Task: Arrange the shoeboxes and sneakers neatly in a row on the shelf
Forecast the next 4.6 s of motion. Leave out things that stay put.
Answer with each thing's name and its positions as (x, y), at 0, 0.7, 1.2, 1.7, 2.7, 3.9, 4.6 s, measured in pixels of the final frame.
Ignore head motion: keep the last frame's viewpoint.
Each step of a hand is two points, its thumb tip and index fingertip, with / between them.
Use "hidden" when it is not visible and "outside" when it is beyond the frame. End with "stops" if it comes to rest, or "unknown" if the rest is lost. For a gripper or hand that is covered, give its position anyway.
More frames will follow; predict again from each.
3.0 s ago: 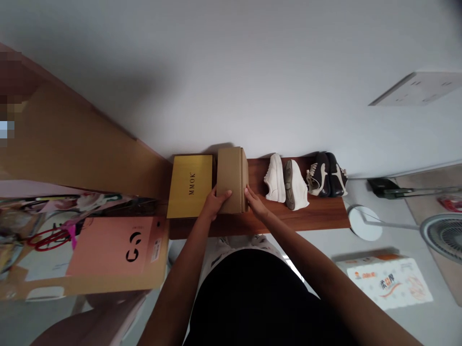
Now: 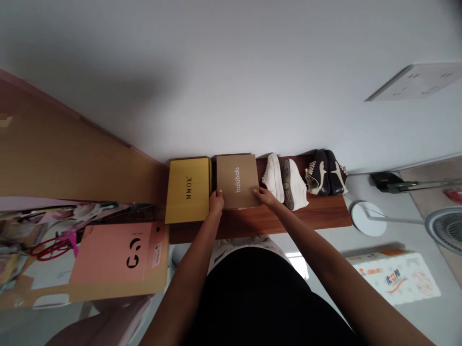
white sneaker: (295, 185) (295, 185) (295, 184) (294, 181) (292, 176) (290, 174) (290, 178)
left hand: (220, 190)/(221, 190) (229, 192)/(221, 185) (278, 200)/(268, 190) (278, 201)/(270, 195) (281, 196)/(278, 193) (281, 195)/(279, 193) (317, 196)/(310, 188)
right hand: (252, 190)/(251, 190) (260, 192)/(260, 187) (302, 197)/(302, 194) unknown

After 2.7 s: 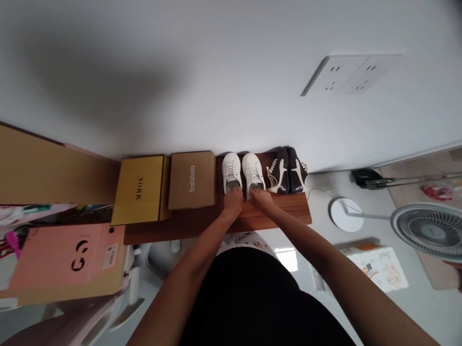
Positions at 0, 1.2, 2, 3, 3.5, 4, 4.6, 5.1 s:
left hand: (240, 196)/(239, 193) (240, 195)/(240, 193) (279, 196)/(273, 188) (283, 189)/(282, 190) (282, 191)/(281, 191) (285, 191)/(283, 189) (213, 223)/(215, 220) (131, 220)/(136, 220)
right hand: (249, 201)/(252, 198) (248, 194)/(248, 194) (292, 189)/(297, 188) (290, 189)/(291, 188) (289, 189)/(290, 187) (291, 189)/(291, 187) (248, 212)/(249, 208) unknown

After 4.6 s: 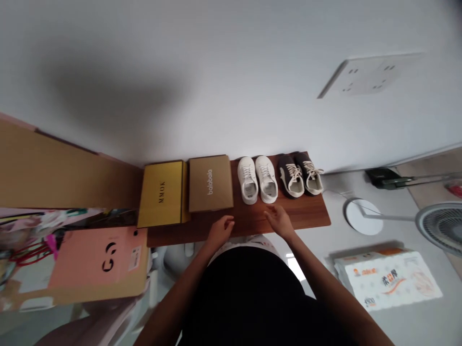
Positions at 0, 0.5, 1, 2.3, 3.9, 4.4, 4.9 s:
yellow MMOK shoebox: (163, 193) (164, 194) (153, 199) (163, 194) stops
white sneaker: (266, 179) (266, 179) (266, 179) (265, 174) (275, 190) stops
left hand: (232, 224)/(234, 221) (154, 222)/(158, 222) (161, 236)/(160, 230) (256, 193)/(256, 192) (300, 191)/(301, 191) (299, 188)/(300, 190) (303, 207)/(302, 205)

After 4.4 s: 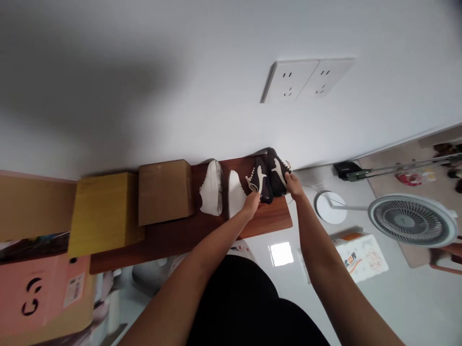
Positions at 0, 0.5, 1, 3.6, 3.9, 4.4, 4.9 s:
yellow MMOK shoebox: (103, 213) (103, 213) (103, 213) (89, 228) (85, 228) (88, 228) (112, 218)
left hand: (261, 194)/(262, 196) (260, 218)/(261, 214) (169, 255)/(172, 249) (53, 248)/(64, 243) unknown
right hand: (284, 173)/(280, 177) (292, 186)/(288, 189) (216, 229)/(219, 228) (105, 240)/(129, 220) (74, 252)/(109, 226) (85, 245)/(114, 222) (105, 241)/(121, 223)

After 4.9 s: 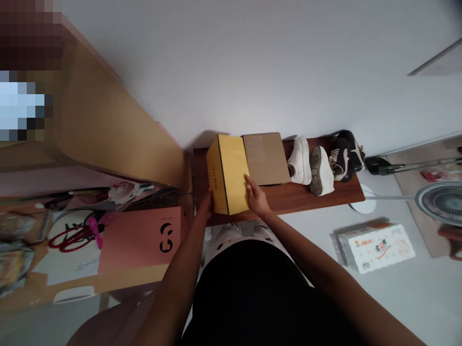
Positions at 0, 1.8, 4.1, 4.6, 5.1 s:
yellow MMOK shoebox: (228, 175) (216, 170) stops
brown balabala shoebox: (266, 159) (266, 159) (262, 159) (270, 162) (275, 163)
left hand: (211, 190)/(218, 193) (204, 187)/(197, 181) (264, 177)/(250, 171) (261, 178)/(252, 173) (257, 178)/(255, 179)
right hand: (247, 186)/(244, 177) (237, 182)/(239, 173) (278, 172)/(269, 170) (282, 180)/(274, 171) (300, 179)/(298, 167)

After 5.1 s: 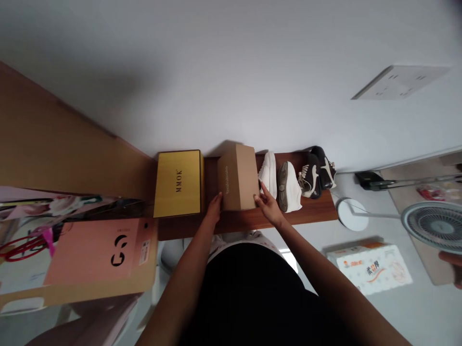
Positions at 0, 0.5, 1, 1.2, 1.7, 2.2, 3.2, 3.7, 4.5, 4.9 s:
brown balabala shoebox: (238, 178) (234, 176) (230, 176) stops
white sneaker: (289, 187) (289, 187) (289, 187) (289, 187) (289, 187) (290, 186) (289, 184) (281, 172) stops
left hand: (222, 193)/(224, 193) (219, 194)/(214, 189) (216, 190)/(210, 186) (215, 190)/(210, 187) (215, 190)/(211, 186) (255, 195)/(250, 184) (274, 196)/(272, 192) (275, 191)/(275, 190) (271, 191)/(270, 190) (282, 192)/(279, 188)
right hand: (255, 197)/(262, 183) (251, 191)/(251, 183) (246, 186)/(246, 185) (244, 187)/(245, 185) (242, 187)/(243, 186) (292, 198)/(290, 198) (291, 202)/(294, 201) (282, 194)/(282, 190) (280, 189)/(278, 190) (291, 187)/(289, 184)

